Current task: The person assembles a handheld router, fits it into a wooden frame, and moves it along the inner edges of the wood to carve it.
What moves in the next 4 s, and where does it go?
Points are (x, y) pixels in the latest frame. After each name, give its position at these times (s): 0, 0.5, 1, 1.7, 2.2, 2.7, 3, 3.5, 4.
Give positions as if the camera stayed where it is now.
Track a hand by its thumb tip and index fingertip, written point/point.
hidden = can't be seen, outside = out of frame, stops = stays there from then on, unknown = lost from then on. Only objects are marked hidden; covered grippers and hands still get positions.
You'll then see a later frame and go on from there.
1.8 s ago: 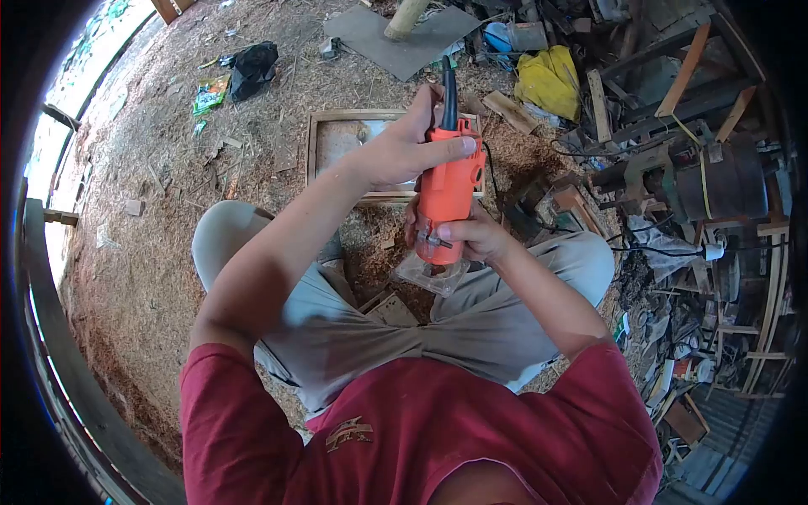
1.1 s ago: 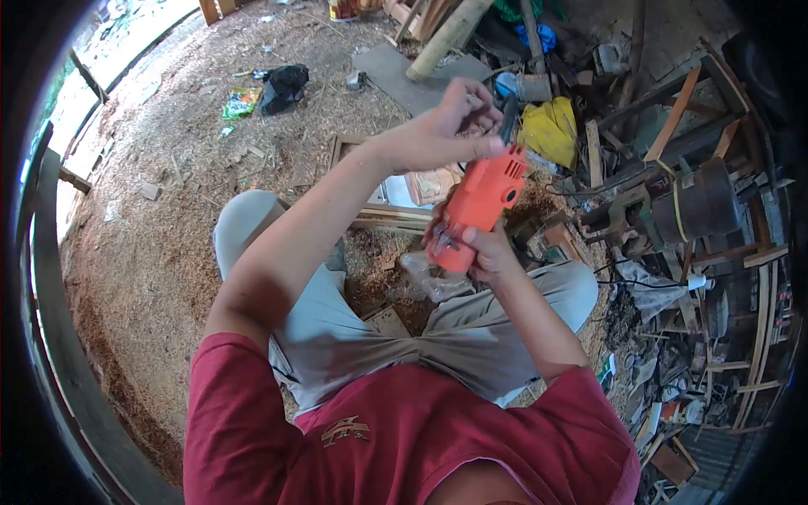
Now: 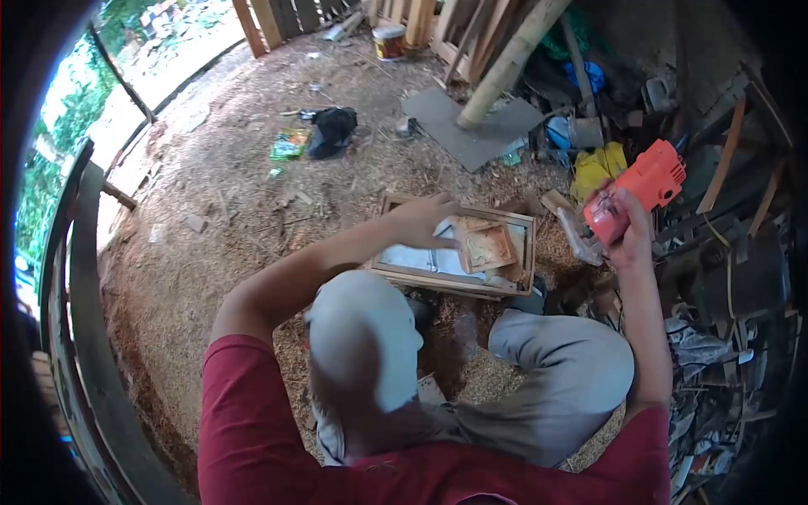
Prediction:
orange handheld router: (629, 197) (576, 212) (582, 212) (569, 198) (551, 193) (545, 195) (548, 198) (543, 199) (541, 197)
square carved wooden block: (487, 247) (490, 241) (515, 227) (518, 217) stops
left hand: (454, 250)/(458, 212) (479, 268)/(471, 217) (502, 247)/(504, 200) (505, 239)/(499, 194) (504, 240)/(495, 198) stops
right hand: (620, 189)/(615, 177) (566, 218)/(571, 194) (576, 218)/(586, 193) (560, 200)/(579, 176) (538, 195)/(550, 175) (533, 196)/(545, 175) (537, 197)/(551, 170) (534, 200)/(543, 176) (530, 198)/(540, 177)

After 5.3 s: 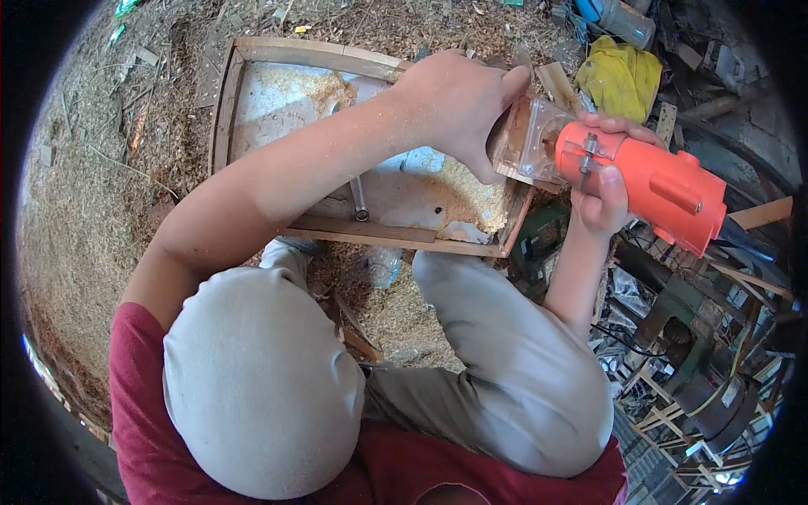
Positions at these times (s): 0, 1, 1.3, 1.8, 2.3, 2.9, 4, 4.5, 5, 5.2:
orange handheld router: (627, 174) (622, 164) (622, 166) (620, 170) (621, 172) (620, 175) (619, 182) (618, 184) (626, 190) (629, 192)
right hand: (609, 168)/(645, 125) (599, 153)/(648, 116) (599, 155)/(639, 119) (596, 156)/(639, 125) (600, 162)/(637, 124) (600, 166)/(638, 128) (599, 172)/(632, 134) (595, 174)/(631, 132) (606, 180)/(645, 144) (609, 180)/(648, 143)

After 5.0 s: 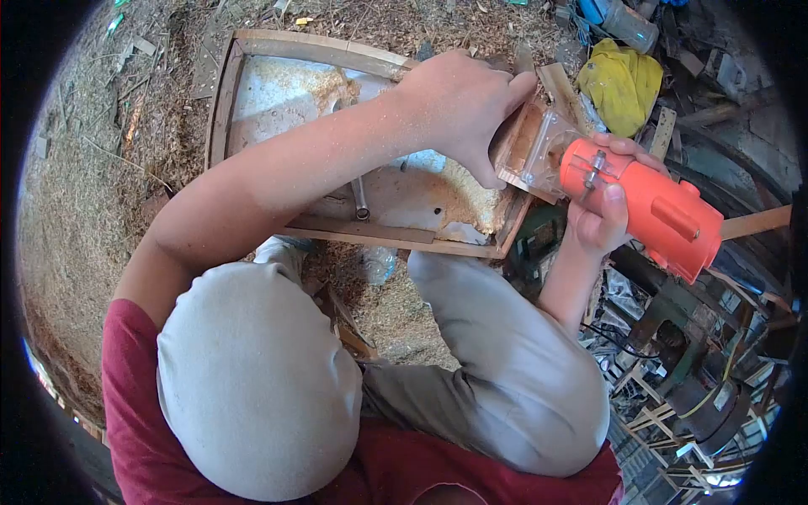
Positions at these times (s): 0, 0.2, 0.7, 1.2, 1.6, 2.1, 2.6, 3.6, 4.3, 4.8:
orange handheld router: (629, 197) (632, 199) (660, 214) (669, 269) (652, 333) (638, 305) (625, 303) (551, 271) (535, 266) (531, 262)
square carved wooden block: (530, 150) (530, 151) (541, 155) (585, 120) (577, 176) (573, 160) (516, 227) hidden (521, 199) (521, 199)
left hand: (481, 174)/(507, 90) (484, 173)/(502, 91) (490, 183)/(504, 93) (541, 176)/(579, 50) (529, 187)/(602, 155) (507, 187)/(582, 162) (503, 237)/(488, 155) (599, 257)/(575, 214) (607, 258)/(584, 223) (592, 245)/(571, 202)
right hand: (609, 187)/(649, 152) (612, 186)/(653, 151) (671, 216)/(684, 178) (679, 279)/(684, 236) (651, 331)/(676, 305) (637, 302)/(641, 278) (624, 310)/(621, 276) (523, 290)/(531, 237) (494, 284)/(499, 236) (488, 285)/(497, 244)

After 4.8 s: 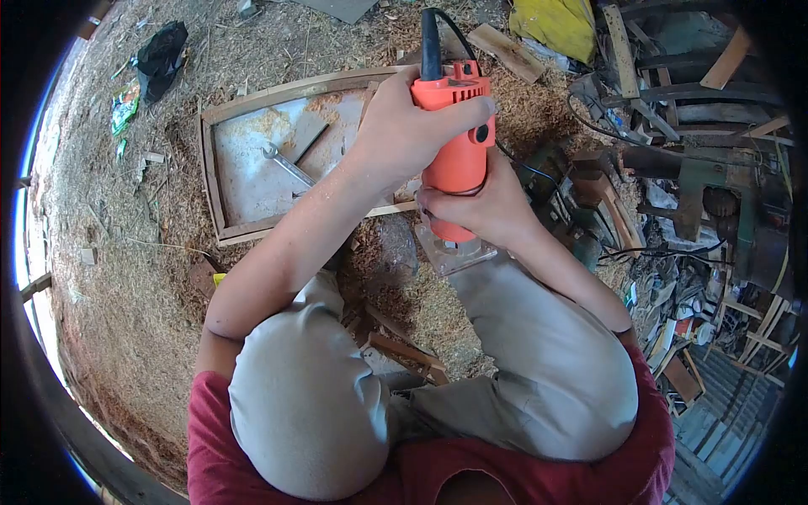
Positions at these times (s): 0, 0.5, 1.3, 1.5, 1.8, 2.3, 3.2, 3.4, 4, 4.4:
orange handheld router: (454, 164) (443, 178) (451, 190) (451, 193) (456, 185) (460, 184) (493, 161) (522, 147) (549, 130) (555, 127)
square carved wooden block: (374, 106) (374, 106) (374, 106) (374, 106) (374, 106) (374, 106) (374, 106) (374, 106) (409, 131) (412, 132)
left hand: (488, 110)/(462, 96) (468, 115)/(461, 110) (486, 132)/(467, 122) (499, 141)/(481, 121) (502, 133)/(477, 113) (499, 123)/(462, 115) (416, 60)/(423, 59) (391, 76)/(389, 57) (394, 174)/(405, 86) (394, 170)/(404, 93)
right hand: (422, 202)/(428, 170) (424, 220)/(417, 177) (474, 240)/(409, 181) (457, 252)/(404, 188) (439, 229)/(416, 171) (452, 232)/(421, 179) (465, 203)/(454, 156) (489, 179)/(484, 138) (509, 137)/(522, 106) (527, 131)/(533, 103)

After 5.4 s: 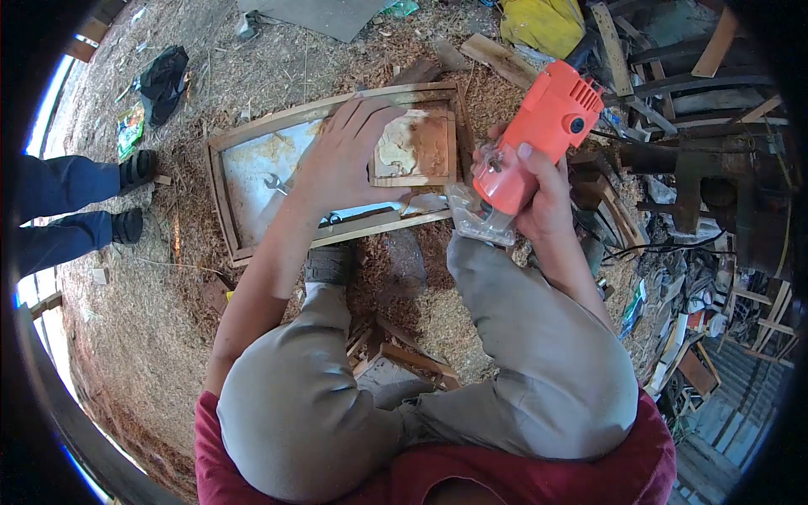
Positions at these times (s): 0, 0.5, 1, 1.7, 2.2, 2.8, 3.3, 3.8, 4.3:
orange handheld router: (533, 145) (531, 147) (551, 142) (547, 114) (545, 122) (548, 124) (543, 119) (541, 115) (555, 122)
left hand: (399, 187)/(401, 110) (400, 188)/(402, 112) (390, 184)/(401, 112) (399, 189)/(386, 113) (398, 190)/(390, 113) (400, 187)/(390, 113) (404, 184)/(381, 100) (404, 183)/(380, 96) (404, 184)/(386, 102)
right hand: (522, 147)/(513, 122) (514, 152)/(509, 126) (539, 146)/(529, 111) (512, 113)/(528, 80) (512, 122)/(528, 86) (512, 127)/(525, 92) (502, 121)/(521, 84) (495, 119)/(521, 83) (517, 120)/(541, 90)

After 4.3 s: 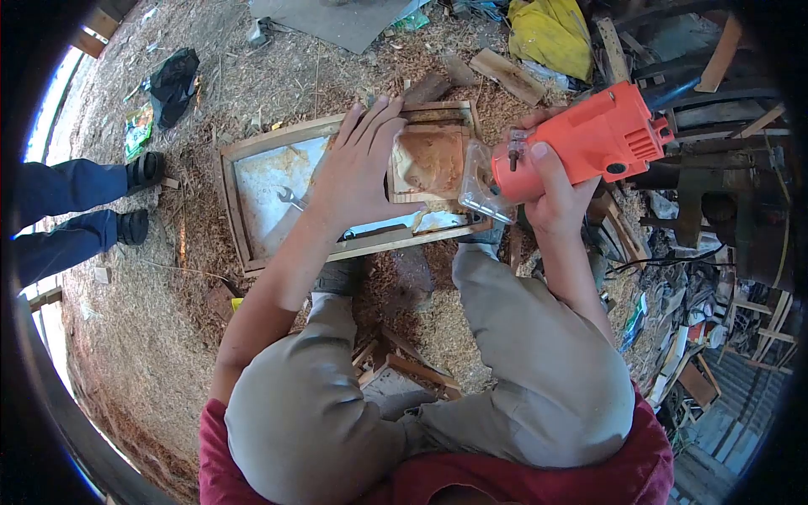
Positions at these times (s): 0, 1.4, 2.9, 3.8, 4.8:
orange handheld router: (568, 146) (567, 143) (489, 140) (475, 149) (470, 152)
left hand: (418, 201)/(403, 119) (436, 198)/(408, 118) (422, 201)/(378, 117) (417, 197)/(375, 123) (418, 194)/(375, 120)
right hand: (532, 144)/(555, 114) (529, 138)/(562, 100) (445, 151)/(469, 103) (445, 150)/(469, 96) (435, 158)/(459, 103)

